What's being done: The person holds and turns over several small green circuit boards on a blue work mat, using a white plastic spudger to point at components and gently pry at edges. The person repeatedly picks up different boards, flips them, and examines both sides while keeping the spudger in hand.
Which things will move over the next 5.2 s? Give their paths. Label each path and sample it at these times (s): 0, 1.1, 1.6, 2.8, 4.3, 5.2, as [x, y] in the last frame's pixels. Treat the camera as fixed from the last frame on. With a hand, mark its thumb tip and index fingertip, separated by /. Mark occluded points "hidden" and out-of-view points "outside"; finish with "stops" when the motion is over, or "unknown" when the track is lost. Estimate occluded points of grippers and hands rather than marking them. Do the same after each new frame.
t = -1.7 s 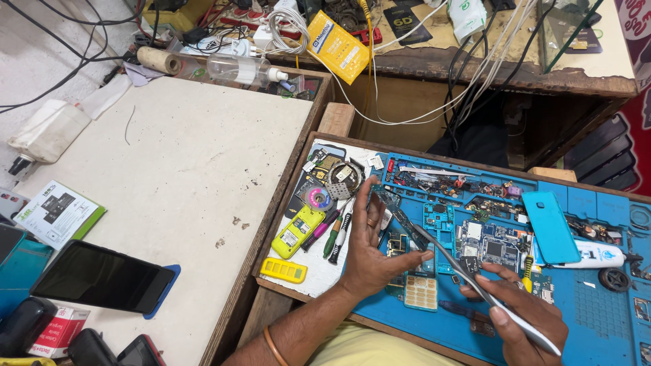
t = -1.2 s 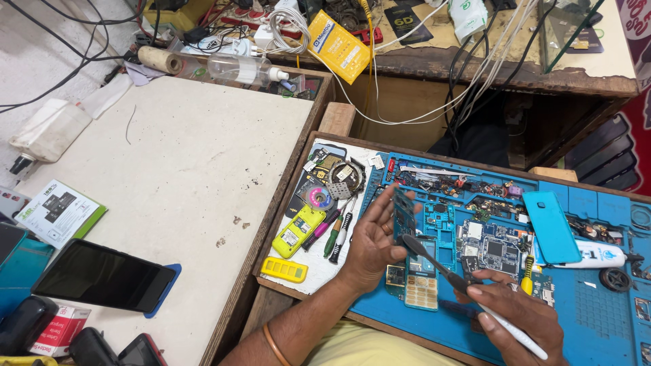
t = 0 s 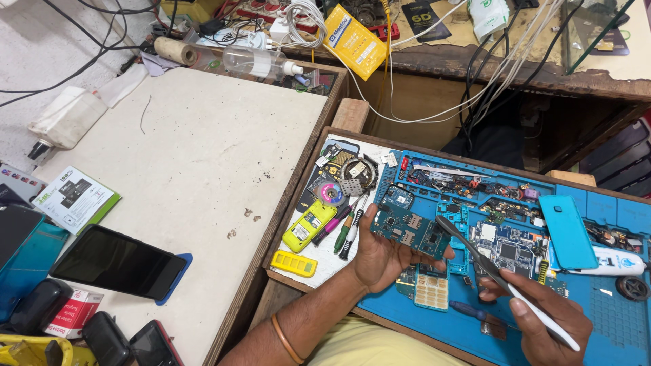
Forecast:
green phone circuit board: [411, 230] [420, 223] [411, 212] [403, 215] [409, 228] [406, 220]
grey and white toothbrush (spudger tool): [503, 282] [487, 291] [500, 287] [506, 278] [527, 259] [488, 278]
left hand: [368, 201]/[439, 209] [404, 241]/[417, 192] [428, 247]/[390, 182] [362, 203]/[426, 192] [359, 203]/[439, 224] [366, 202]/[428, 195]
right hand: [517, 300]/[511, 273] [507, 309]/[493, 283] [516, 302]/[506, 277] [517, 292]/[513, 274] [546, 276]/[536, 263] [491, 307]/[482, 295]

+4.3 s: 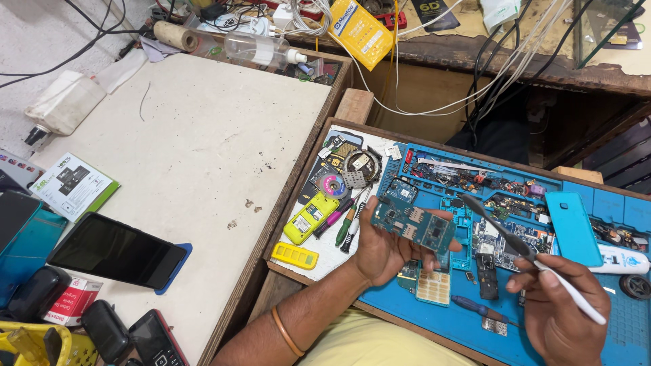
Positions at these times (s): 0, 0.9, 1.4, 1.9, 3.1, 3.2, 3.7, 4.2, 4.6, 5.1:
green phone circuit board: [413, 224] [411, 215] [419, 224] [427, 250] [406, 222] [402, 218] [410, 225] [417, 225] [414, 223] [427, 237]
grey and white toothbrush (spudger tool): [532, 257] [492, 276] [472, 273] [467, 274] [449, 283] [446, 282] [457, 277] [446, 290] [445, 286] [449, 279]
left hand: [363, 197]/[445, 220] [370, 196]/[434, 190] [372, 225]/[446, 200] [399, 271]/[456, 207] [351, 206]/[443, 214] [348, 198]/[439, 208] [358, 204]/[446, 219] [379, 238]/[442, 199] [373, 234]/[438, 195] [386, 242]/[452, 213]
right hand: [551, 275]/[542, 261] [493, 304]/[485, 292] [474, 295]/[475, 254] [469, 297]/[470, 258] [456, 309]/[452, 267] [450, 310]/[447, 268] [460, 304]/[459, 260] [452, 313]/[452, 275] [451, 310]/[450, 272] [451, 303]/[454, 264]

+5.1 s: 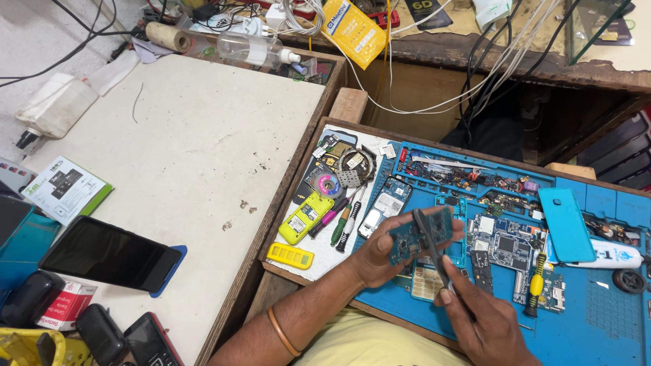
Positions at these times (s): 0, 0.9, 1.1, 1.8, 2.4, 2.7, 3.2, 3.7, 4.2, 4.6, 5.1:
green phone circuit board: [420, 235] [419, 226] [410, 222] [482, 244] [507, 241] [507, 235] [503, 234] [502, 234] [499, 238] [499, 234] [510, 231]
grey and white toothbrush (spudger tool): [444, 277] [472, 266] [494, 252] [538, 237] [576, 244] [580, 240] [576, 237] [572, 237] [566, 243] [566, 238] [581, 236]
left hand: [380, 241]/[445, 210] [378, 239]/[441, 200] [355, 196]/[444, 218] [475, 218]/[489, 256] [479, 203]/[495, 209] [478, 197]/[494, 204] [475, 197]/[491, 203] [476, 200]/[489, 205] [476, 199]/[490, 204] [474, 196]/[488, 202] [478, 213]/[495, 186]
right hand: [446, 300]/[449, 261] [471, 288]/[482, 252] [491, 280]/[494, 254] [481, 272]/[512, 240] [517, 281]/[552, 246] [517, 278]/[553, 242] [511, 278]/[547, 243] [511, 280]/[546, 245] [505, 279]/[540, 253] [505, 278]/[542, 246] [517, 275]/[554, 245]

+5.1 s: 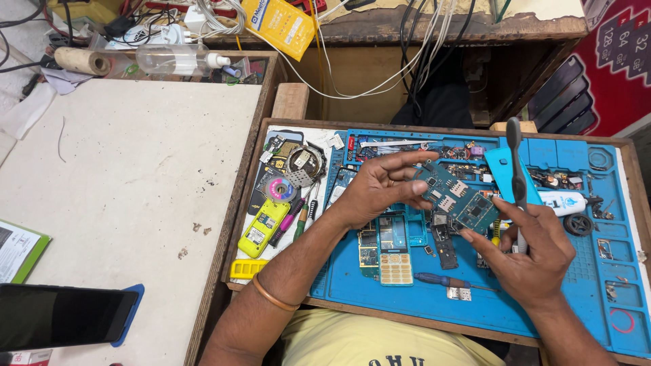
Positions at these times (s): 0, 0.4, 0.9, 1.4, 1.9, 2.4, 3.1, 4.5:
grey and white toothbrush (spudger tool): [519, 189] [519, 190] [520, 193] [517, 193] [517, 194] [516, 196] [516, 197] [507, 200]
left hand: [420, 185]/[434, 155] [425, 207]/[437, 155] [424, 209]/[436, 157] [423, 207]/[437, 156] [424, 207]/[437, 155] [426, 206]/[438, 153] [425, 206]/[438, 154] [420, 205]/[433, 163]
right hand: [469, 237]/[497, 202] [469, 239]/[496, 204] [467, 242]/[496, 206] [464, 244]/[494, 208] [464, 245]/[494, 209] [463, 245]/[492, 211] [463, 246]/[492, 212] [457, 247]/[487, 213]

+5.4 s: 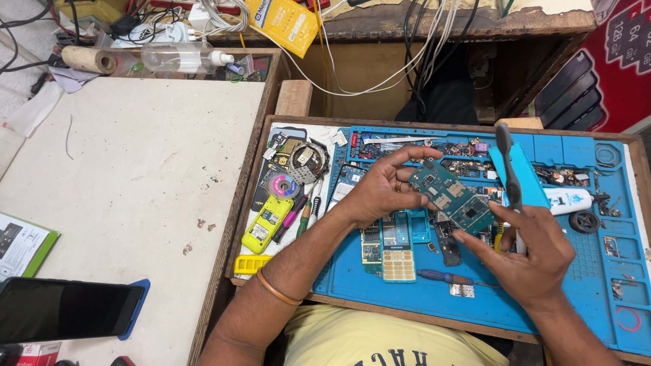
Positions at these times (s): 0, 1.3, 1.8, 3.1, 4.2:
grey and white toothbrush (spudger tool): [514, 193] [524, 179] [524, 184] [493, 190] [493, 191]
left hand: [423, 204]/[437, 154] [427, 210]/[435, 160] [428, 207]/[435, 157] [410, 159]/[416, 171] [411, 159]/[415, 170]
right hand: [463, 239]/[494, 207] [474, 230]/[500, 193] [469, 234]/[496, 198] [479, 220]/[483, 216] [481, 220]/[482, 217]

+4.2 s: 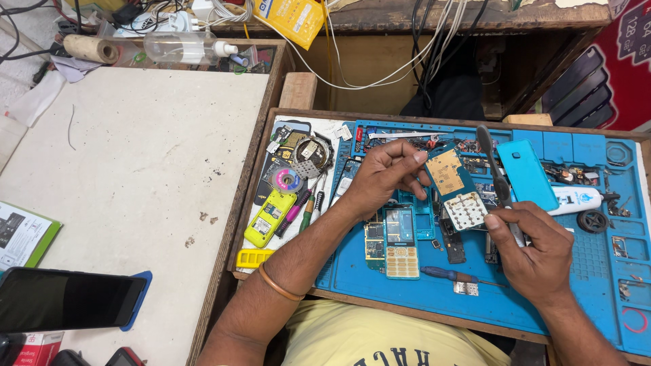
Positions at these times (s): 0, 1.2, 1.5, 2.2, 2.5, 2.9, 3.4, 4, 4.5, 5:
grey and white toothbrush (spudger tool): [501, 189] [504, 191] [502, 197] [488, 209] [526, 185] [529, 183] [536, 182] [504, 181] [487, 190] [483, 192]
left hand: [418, 155]/[422, 166] [420, 155]/[425, 164] [421, 156]/[426, 163] [429, 168]/[429, 164] [427, 185]/[440, 160] [424, 167]/[442, 158] [426, 164]/[435, 168] [418, 155]/[428, 158] [421, 160]/[429, 164] [420, 161]/[432, 154]
right hand: [488, 219]/[490, 216] [487, 221]/[492, 215] [483, 225]/[490, 216] [471, 233]/[480, 225] [475, 234]/[501, 201] [472, 236]/[502, 196] [481, 227]/[509, 192] [485, 220]/[488, 204] [474, 223]/[478, 217] [481, 224]/[479, 222]

